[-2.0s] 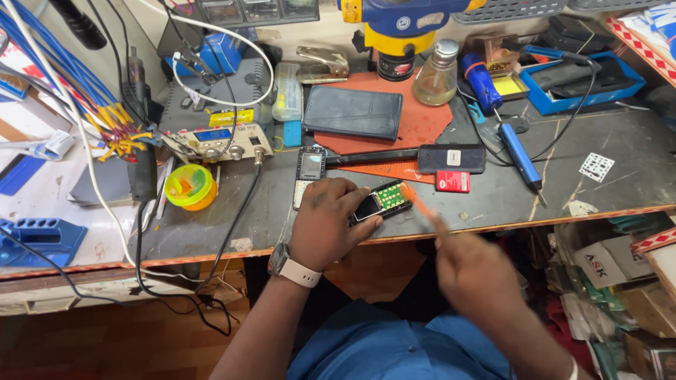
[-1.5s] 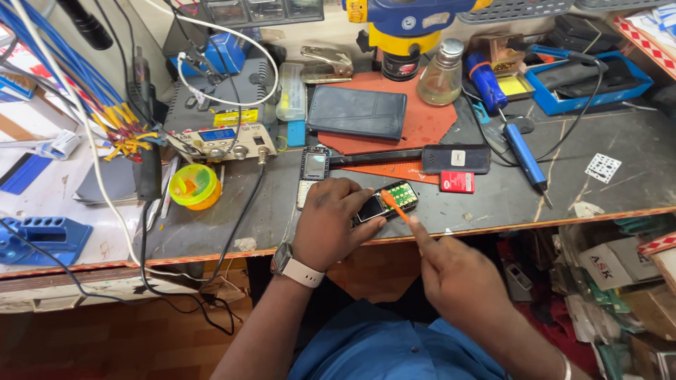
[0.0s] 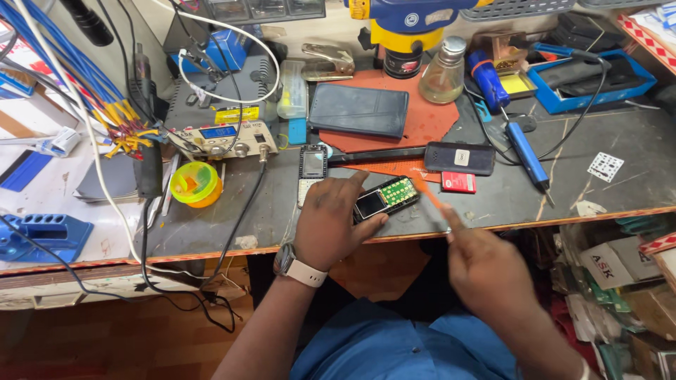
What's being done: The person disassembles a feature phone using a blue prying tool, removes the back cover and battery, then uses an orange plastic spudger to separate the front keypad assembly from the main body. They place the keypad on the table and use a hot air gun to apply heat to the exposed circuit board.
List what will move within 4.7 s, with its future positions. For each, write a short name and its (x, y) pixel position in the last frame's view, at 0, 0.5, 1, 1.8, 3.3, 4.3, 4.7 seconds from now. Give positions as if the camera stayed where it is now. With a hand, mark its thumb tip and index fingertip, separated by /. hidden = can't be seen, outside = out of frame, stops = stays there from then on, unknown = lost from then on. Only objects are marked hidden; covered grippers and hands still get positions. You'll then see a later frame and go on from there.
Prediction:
opened black feature phone with green circuit board: (384, 199) (384, 199) (382, 200) (381, 196) (356, 181) (379, 209) (376, 208)
orange and blue toothbrush: (444, 210) (432, 225) (418, 196) (430, 187) (401, 154) (457, 226) (430, 217)
left hand: (385, 220)/(364, 172) (384, 219)/(366, 177) (382, 222)/(368, 176) (391, 222)/(358, 178) (384, 220)/(358, 152) (390, 231)/(378, 190) (386, 223)/(377, 192)
right hand: (449, 247)/(442, 211) (448, 250)/(438, 209) (430, 228)/(419, 191) (438, 221)/(432, 185) (406, 157)/(391, 168) (462, 260)/(461, 213) (438, 251)/(427, 207)

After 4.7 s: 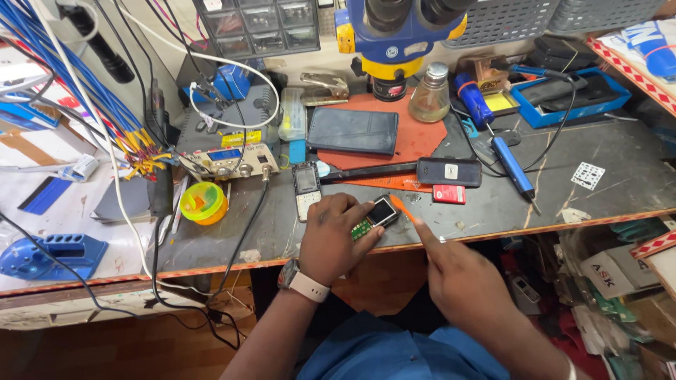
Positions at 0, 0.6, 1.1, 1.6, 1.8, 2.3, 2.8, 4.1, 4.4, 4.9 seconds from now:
orange and blue toothbrush: (421, 227) (410, 214) (408, 206) (409, 202) (425, 224) (431, 227) (414, 247) (410, 245) (431, 216) (419, 211)
left hand: (380, 233)/(371, 205) (380, 233)/(370, 205) (380, 232)/(371, 205) (380, 231)/(370, 204) (379, 231)/(369, 204) (379, 229)/(367, 204) (376, 234)/(365, 203) (374, 235)/(360, 197) stops
right hand: (430, 259)/(418, 218) (427, 245)/(409, 207) (426, 236)/(408, 198) (427, 237)/(408, 198) (442, 256)/(425, 214) (430, 273)/(419, 233) (428, 280)/(419, 238) (432, 276)/(415, 232) (438, 248)/(426, 207) (429, 240)/(414, 202)

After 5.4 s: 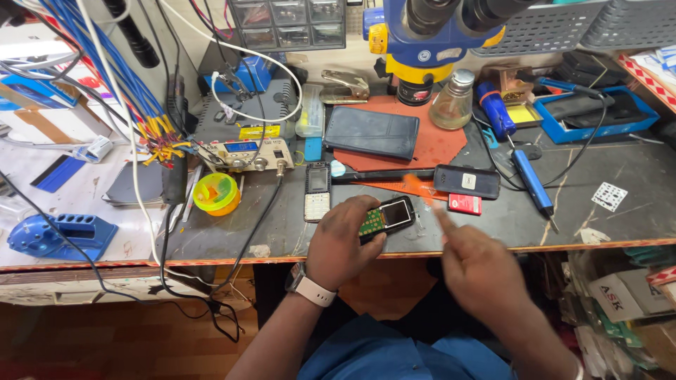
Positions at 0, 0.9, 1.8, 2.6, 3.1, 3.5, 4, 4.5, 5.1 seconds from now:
orange and blue toothbrush: (438, 210) (434, 234) (431, 228) (403, 242) (399, 237) (388, 238) (395, 232) (397, 248) (411, 247)
left hand: (382, 236)/(375, 204) (383, 232)/(380, 212) (382, 231)/(381, 211) (387, 236)/(368, 184) (387, 240)/(349, 166) (388, 238)/(347, 164) (389, 238)/(345, 165) (386, 238)/(350, 167) (385, 239)/(361, 178)
right hand: (444, 249)/(433, 207) (441, 267)/(426, 221) (440, 263)/(426, 219) (420, 283)/(405, 239) (408, 281)/(395, 234) (403, 281)/(388, 235) (402, 280)/(390, 234) (413, 289)/(396, 243) (418, 297)/(403, 250)

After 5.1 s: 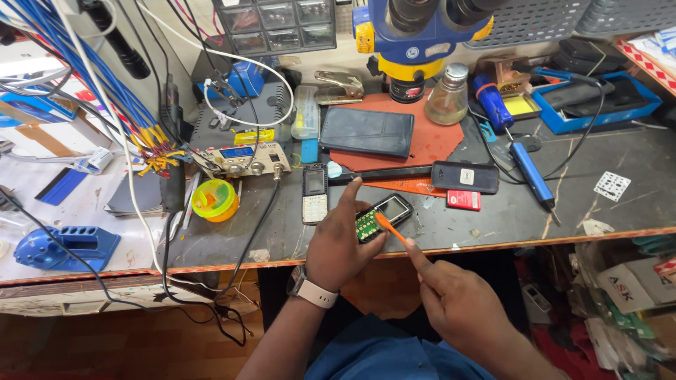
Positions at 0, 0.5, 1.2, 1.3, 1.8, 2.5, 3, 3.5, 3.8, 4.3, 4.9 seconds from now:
orange and blue toothbrush: (410, 246) (394, 251) (386, 244) (379, 256) (383, 249) (389, 246) (383, 261) (393, 238) (391, 239) (405, 250) (397, 233)
right hand: (419, 296)/(402, 249) (410, 291)/(393, 245) (405, 287)/(386, 241) (406, 288)/(387, 243) (408, 287)/(389, 242) (410, 287)/(389, 241) (411, 293)/(388, 245) (409, 288)/(388, 241) (410, 288)/(387, 242) (419, 298)/(397, 247) (410, 286)/(389, 240)

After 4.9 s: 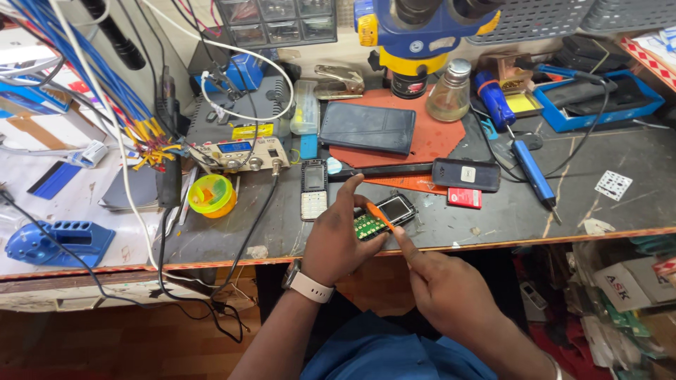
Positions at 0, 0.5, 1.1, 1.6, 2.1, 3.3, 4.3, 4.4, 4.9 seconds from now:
orange and blue toothbrush: (398, 231) (390, 246) (605, 183) (582, 158) (575, 156) (578, 180) stops
black hot air gun handpiece: (169, 169) (169, 169) (169, 169) (169, 169) (169, 169) (165, 168) (112, 154) (108, 145) (93, 251)
left hand: (388, 238)/(357, 174) (385, 238)/(357, 175) (401, 244)/(362, 180) (306, 184)/(289, 174) (268, 156)/(255, 139) (140, 191)/(171, 193) (98, 131)/(76, 133) (100, 142)/(68, 144) (62, 285)/(67, 280)
right hand: (410, 285)/(389, 237) (410, 290)/(389, 244) (593, 208)/(600, 182) (586, 165)/(589, 156) (570, 159)/(578, 164) (384, 220)/(392, 200) (386, 215)/(394, 201) stops

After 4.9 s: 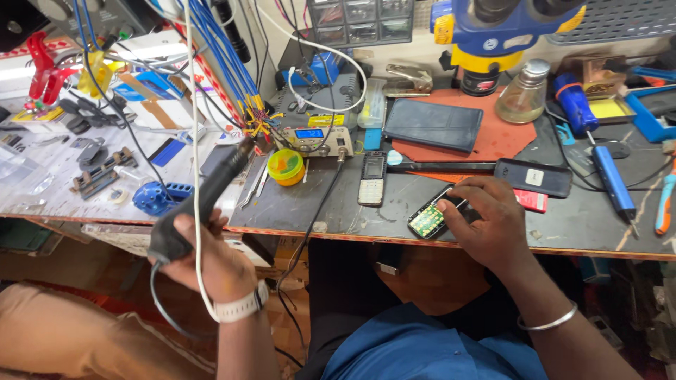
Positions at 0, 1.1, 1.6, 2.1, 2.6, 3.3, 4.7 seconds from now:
black hot air gun handpiece: (203, 198) (202, 110) (419, 124) (406, 130) (425, 141) (414, 128) (413, 135)
left hand: (183, 219)/(183, 218) (80, 140)/(126, 65) (421, 140)/(451, 126) (412, 137)/(431, 137) (424, 148)/(440, 143) (419, 131)/(431, 135) (417, 135)/(429, 137)
right hand: (442, 205)/(452, 193) (476, 182)/(477, 180) (473, 183)/(474, 183) (457, 196)/(454, 187) (456, 198)/(453, 190) (461, 191)/(457, 187) (457, 191)/(452, 186)

